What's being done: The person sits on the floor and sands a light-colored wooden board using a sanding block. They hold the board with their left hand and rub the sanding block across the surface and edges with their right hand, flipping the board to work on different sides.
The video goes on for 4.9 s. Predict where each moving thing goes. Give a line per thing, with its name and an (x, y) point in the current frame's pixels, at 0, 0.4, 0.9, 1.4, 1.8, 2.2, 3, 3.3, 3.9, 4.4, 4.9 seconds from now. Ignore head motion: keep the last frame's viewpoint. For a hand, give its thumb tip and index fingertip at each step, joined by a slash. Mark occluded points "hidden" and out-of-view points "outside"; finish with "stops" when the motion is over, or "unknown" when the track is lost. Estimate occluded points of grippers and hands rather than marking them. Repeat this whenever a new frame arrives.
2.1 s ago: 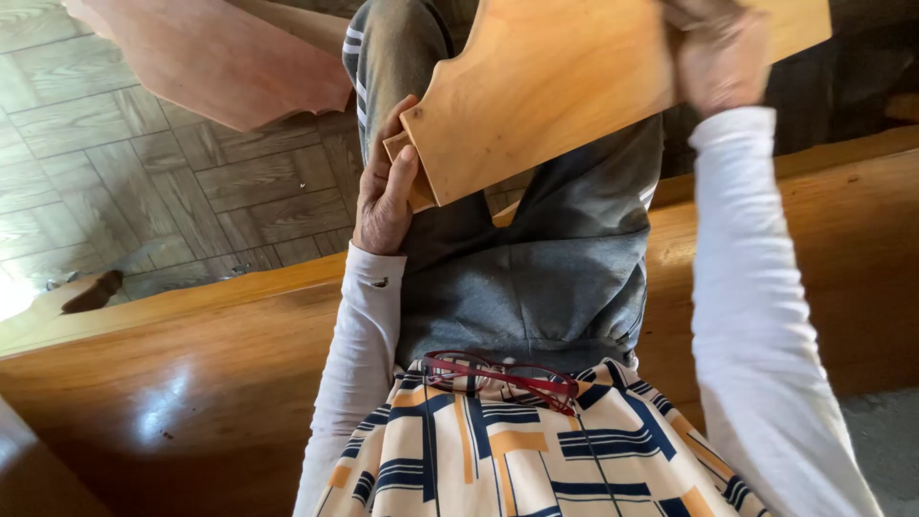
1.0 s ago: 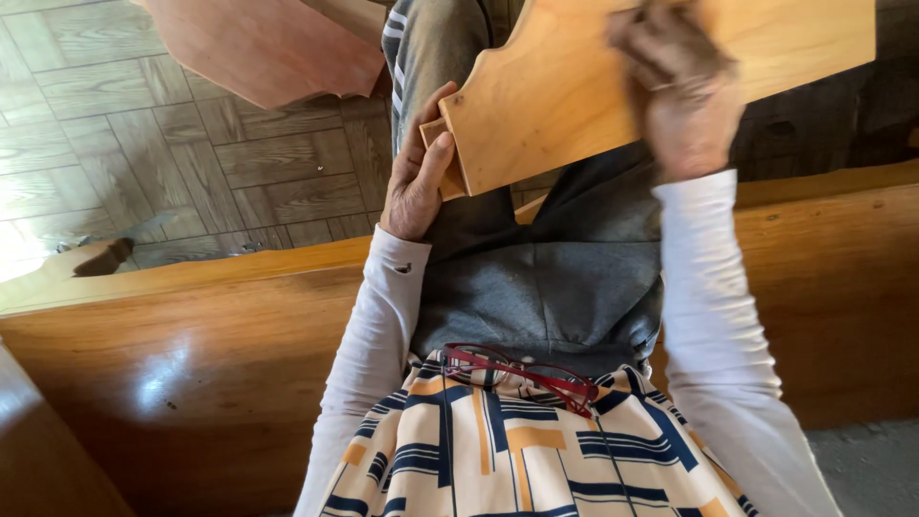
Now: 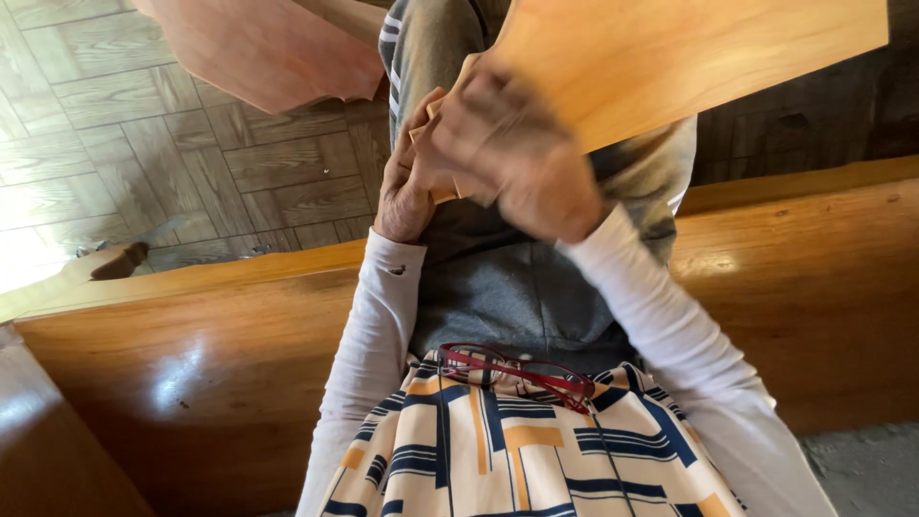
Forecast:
light-colored shaped wooden board: (646, 32) (640, 29) (643, 32) (639, 35) (637, 39) (636, 40) stops
reddish-brown sanding block: (471, 132) (589, 142) (484, 183) (524, 181) (484, 202) (677, 125) (605, 150) (740, 68) (701, 119) (489, 188) (771, 58)
right hand: (444, 173)/(436, 122) (553, 169)/(562, 127) (448, 231)/(450, 183) (510, 209)/(494, 183) (464, 233)/(448, 198) (640, 124)/(647, 98) (586, 145)/(590, 114) (727, 91)/(711, 53) (713, 127)/(693, 94) (494, 205)/(474, 176) (786, 91)/(752, 42)

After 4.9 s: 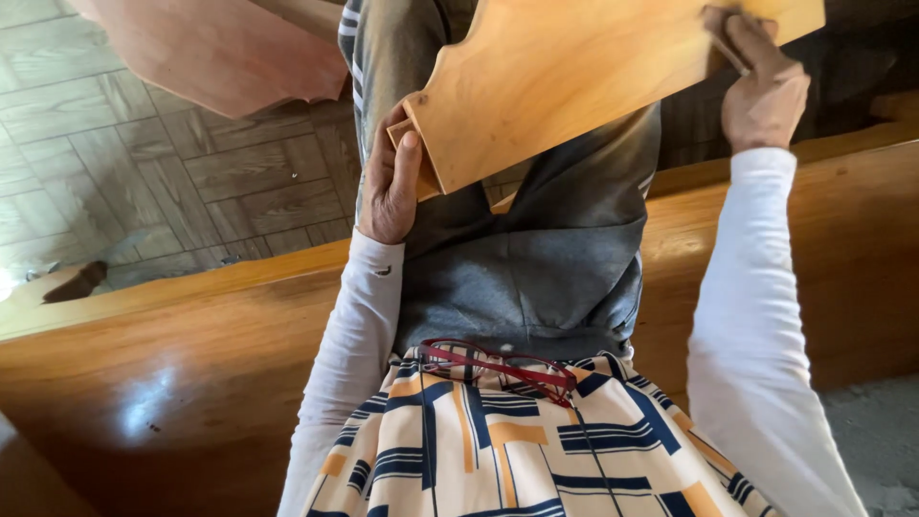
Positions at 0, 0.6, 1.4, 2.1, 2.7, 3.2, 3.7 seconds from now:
light-colored shaped wooden board: (600, 29) (606, 15) (602, 24) (587, 18) (546, 15) (572, 7) (574, 12)
reddish-brown sanding block: (732, 40) (442, 166) (549, 47) (501, 76) (494, 107) outside (560, 97)
left hand: (411, 137)/(417, 99) (402, 133)/(409, 95) (408, 139)/(412, 98) (376, 151)/(383, 118) (312, 131)/(302, 92) (391, 62)/(368, 38) (401, 36)/(376, 19)
right hand: (748, 73)/(714, 25) (428, 196)/(408, 163) (522, 67)/(497, 48) (475, 86)/(468, 66) (470, 131)/(463, 90) (744, 47)/outside (547, 115)/(527, 84)

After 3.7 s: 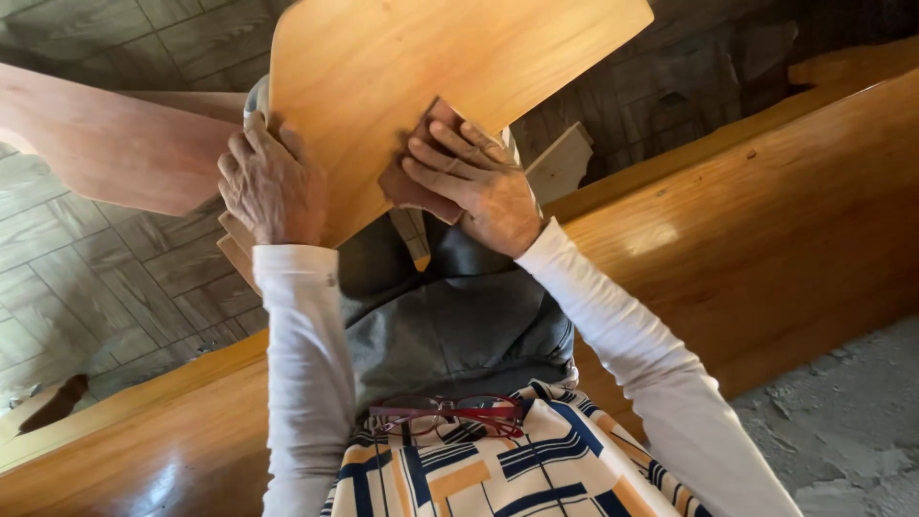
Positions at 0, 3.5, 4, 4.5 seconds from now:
light-colored shaped wooden board: (438, 79) (441, 86) (438, 85) (407, 98)
reddish-brown sanding block: (434, 161) (379, 74) (455, 17) (398, 47)
left hand: (282, 135)/(258, 124) (268, 135)/(276, 129) (270, 136)/(275, 127) (261, 145)/(268, 142)
right hand: (426, 178)/(400, 157) (369, 74)/(359, 47) (422, 22)/(440, 20) unknown

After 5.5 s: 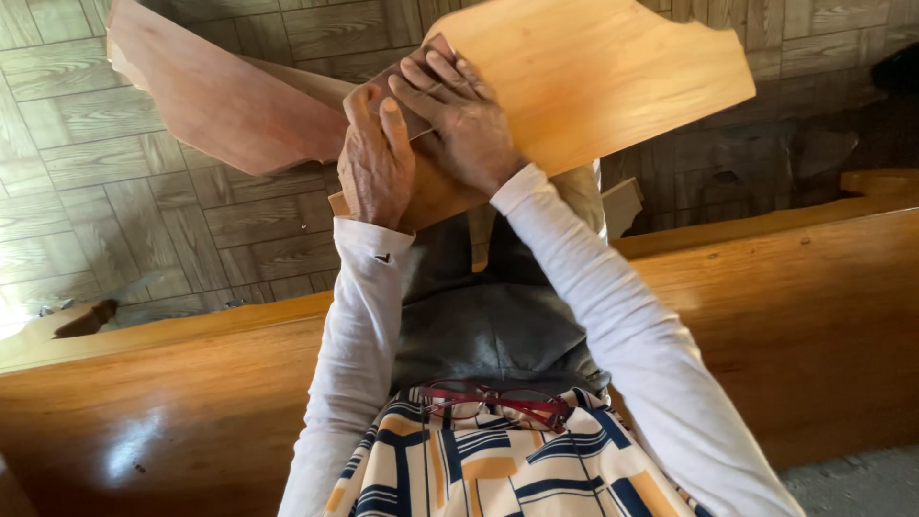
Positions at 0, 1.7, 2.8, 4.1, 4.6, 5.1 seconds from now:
reddish-brown sanding block: (416, 89) (611, 43) (614, 69) (396, 153) (480, 60) (499, 44)
left hand: (387, 103)/(377, 92) (385, 106)/(383, 96) (352, 183)/(345, 159) (329, 176)/(346, 174) (334, 176)/(357, 186) (330, 177)/(352, 186)
right hand: (412, 122)/(397, 77) (579, 66)/(582, 16) (573, 76)/(568, 42) (390, 185)/(372, 143) (469, 85)/(453, 45) (471, 51)/(503, 75)

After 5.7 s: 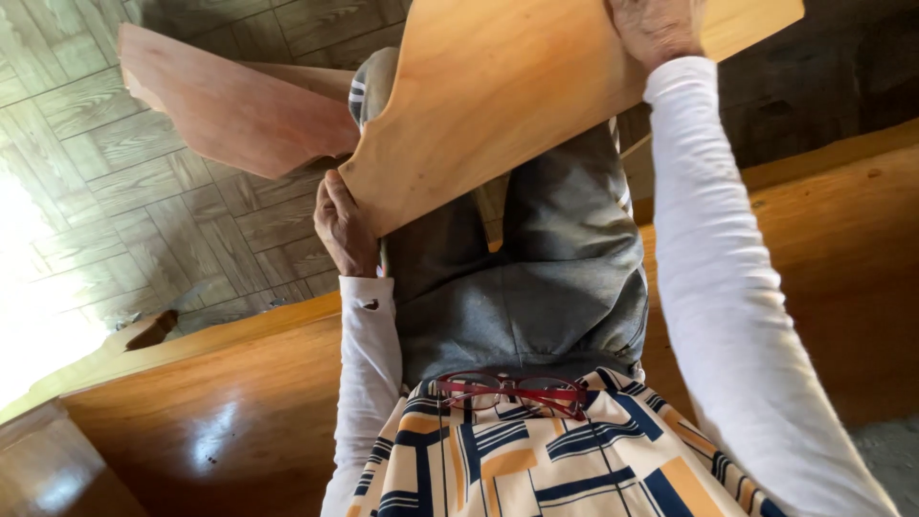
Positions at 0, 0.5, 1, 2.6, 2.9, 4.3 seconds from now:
light-colored shaped wooden board: (546, 65) (531, 61) (552, 75) (525, 81) (535, 78) (512, 95)
reddish-brown sanding block: (429, 99) (390, 177) (700, 34) (763, 19) (457, 166) (742, 30)
right hand: (413, 158)/(388, 121) (389, 197)/(360, 164) (659, 40)/(684, 49) (731, 18)/(741, 4) (447, 203)/(429, 170) (704, 32)/(701, 21)

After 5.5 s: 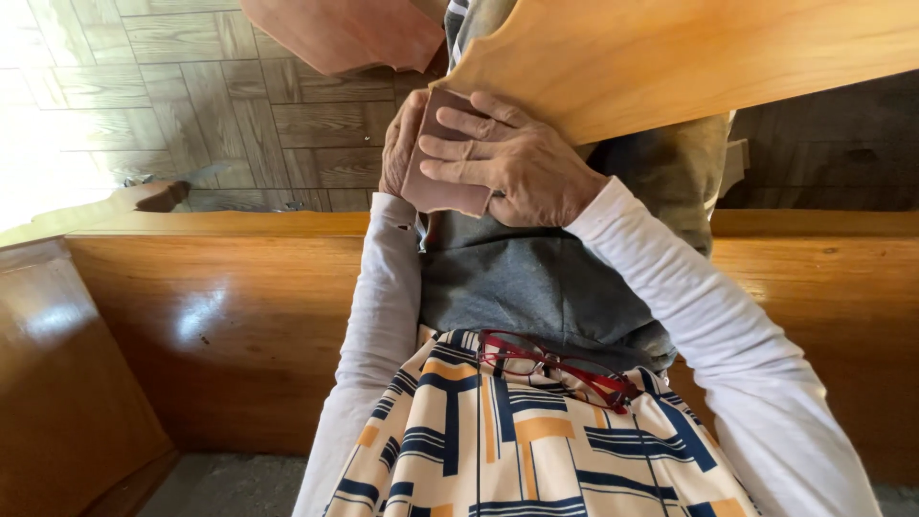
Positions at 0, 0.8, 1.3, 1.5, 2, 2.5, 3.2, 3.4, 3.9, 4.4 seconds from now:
light-colored shaped wooden board: (668, 40) (665, 38) (665, 43) (678, 36) (684, 40) (692, 33) (735, 2) (810, 8) (827, 53) (800, 48)
reddish-brown sanding block: (452, 155) (454, 169) (517, 83) (450, 121) (917, 30) (596, 77) (854, 10) (600, 110) outside outside
left hand: (439, 124)/(425, 97) (418, 93)/(452, 101) (423, 94)/(453, 98) (425, 104)/(447, 98) (421, 91)/(444, 102) outside outside outside outside (665, 24)/outside
right hand: (465, 190)/(425, 167) (462, 200)/(426, 179) (486, 129)/(483, 85) (457, 148)/(427, 124) (880, 9)/(897, 15) (575, 123)/(578, 71) (848, 46)/outside (591, 155)/(584, 103) (908, 34)/outside outside

